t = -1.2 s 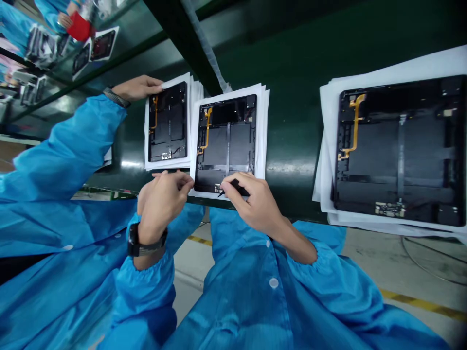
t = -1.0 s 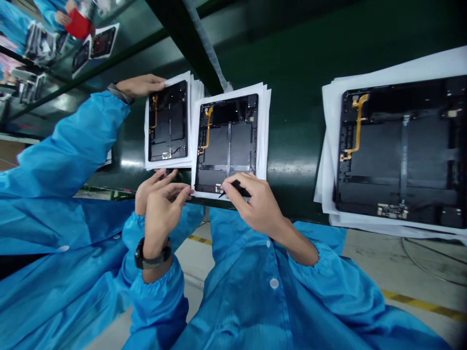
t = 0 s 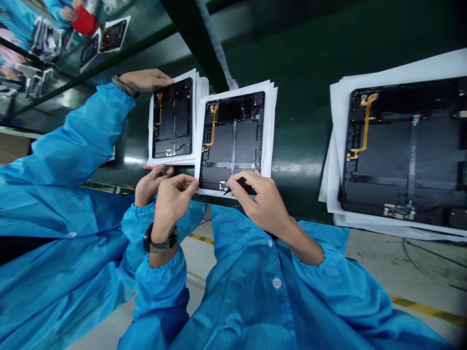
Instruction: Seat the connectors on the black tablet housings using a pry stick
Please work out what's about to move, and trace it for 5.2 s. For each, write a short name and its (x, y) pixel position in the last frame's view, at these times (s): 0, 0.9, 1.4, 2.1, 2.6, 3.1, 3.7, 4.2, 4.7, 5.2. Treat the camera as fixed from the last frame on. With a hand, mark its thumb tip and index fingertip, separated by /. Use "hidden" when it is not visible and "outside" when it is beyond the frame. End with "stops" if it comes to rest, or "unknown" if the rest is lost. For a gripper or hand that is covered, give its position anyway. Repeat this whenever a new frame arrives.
black pry stick: (238, 185) (240, 184) (238, 184) (234, 183) (232, 182) (211, 172) (203, 169) stops
left hand: (199, 182)/(198, 185) (204, 182)/(199, 187) (202, 180)/(199, 185) (200, 180)/(201, 183) (197, 181)/(199, 181) (216, 198)/(212, 180) (218, 199)/(211, 181) (218, 199)/(210, 181) (214, 201)/(206, 184) (189, 185)/(188, 178)
right hand: (229, 182)/(226, 189) (231, 181)/(227, 189) (230, 181)/(228, 189) (229, 180)/(229, 187) (227, 178)/(228, 184) (202, 173)/(208, 174) (194, 170)/(199, 174) stops

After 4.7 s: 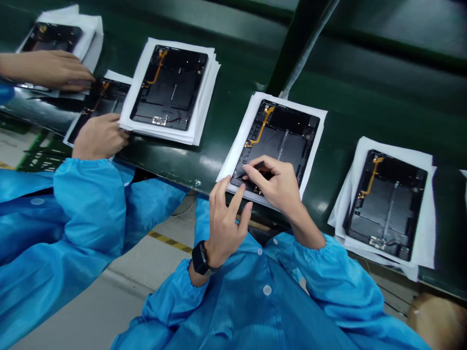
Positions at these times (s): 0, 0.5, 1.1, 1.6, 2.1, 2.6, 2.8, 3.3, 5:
black pry stick: (255, 169) (257, 169) (255, 172) (255, 175) (262, 179) (274, 184) (276, 185) (277, 188) (327, 199)
left hand: (248, 205)/(248, 186) (223, 180)/(222, 171) (239, 177)/(233, 173) (239, 178)/(233, 173) (239, 178)/(231, 174) (240, 179)/(232, 176) (241, 178)/(232, 176) (246, 196)/(256, 188) (242, 174)/(238, 155)
right hand: (244, 167)/(246, 173) (245, 167)/(247, 173) (243, 172)/(245, 177) (245, 171)/(253, 189) (254, 176)/(261, 192) (266, 179)/(271, 197) (269, 180)/(271, 198) (269, 181)/(272, 199) (332, 189)/(307, 186)

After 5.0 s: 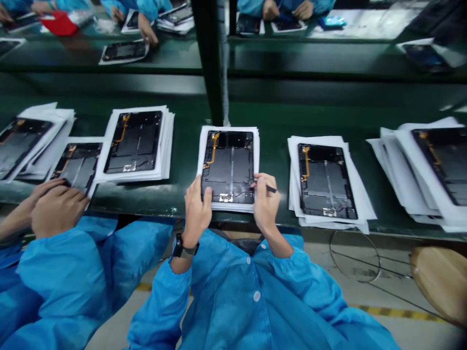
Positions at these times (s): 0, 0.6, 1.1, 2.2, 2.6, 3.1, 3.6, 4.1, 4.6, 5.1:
black pry stick: (266, 187) (414, 214) (378, 215) (380, 222) (365, 222) (350, 215) (341, 223) (348, 223) (342, 222) (351, 220)
left hand: (204, 189)/(199, 175) (301, 206)/(291, 193) (295, 204)/(295, 196) (313, 207)/(316, 211) (315, 207)/(318, 212) (316, 208)/(318, 205) (316, 210)/(319, 206) (318, 211)/(320, 206) (315, 211)/(317, 206) (315, 212)/(316, 205)
right hand: (264, 179)/(253, 182) (421, 203)/(391, 196) (388, 209)/(357, 200) (376, 212)/(365, 213) (357, 213)/(349, 214) (341, 211)/(335, 213) (336, 221)/(330, 216) (339, 217)/(335, 217) (337, 221)/(331, 217) (342, 215)/(337, 219)

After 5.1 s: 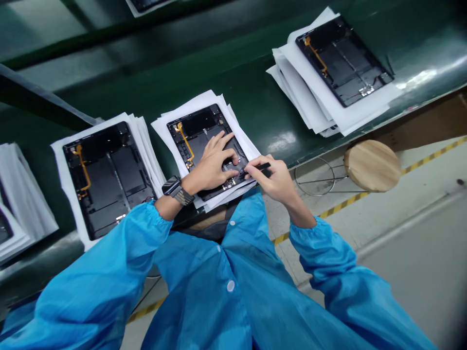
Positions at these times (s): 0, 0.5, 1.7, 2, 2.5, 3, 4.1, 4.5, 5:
black pry stick: (258, 168) (250, 167) (252, 167) (251, 165) (249, 161) (250, 156) (257, 159) (256, 156) (254, 155)
right hand: (248, 168)/(247, 174) (241, 169)/(242, 176) (242, 167)/(243, 176) (242, 167)/(241, 173) (240, 164)/(239, 169) (242, 160)/(241, 165) (246, 161)/(246, 165) stops

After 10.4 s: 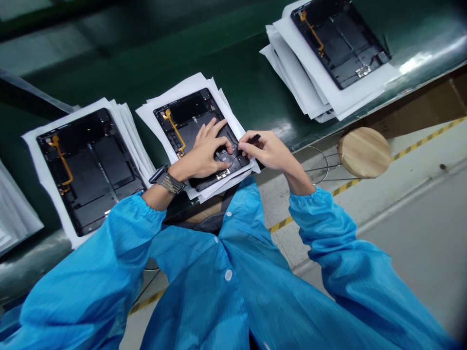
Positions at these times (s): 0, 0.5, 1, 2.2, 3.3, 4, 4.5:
black pry stick: (250, 141) (250, 140) (250, 140) (247, 145) (229, 162) stops
left hand: (229, 166)/(229, 156) (229, 166)/(229, 156) (228, 166)/(229, 155) (225, 163)/(233, 156) (184, 203)/(193, 197) (195, 190)/(200, 192) (198, 188)/(199, 191)
right hand: (238, 147)/(241, 150) (239, 147)/(241, 150) (239, 147)/(240, 150) (239, 147)/(240, 153) (215, 164)/(219, 166) stops

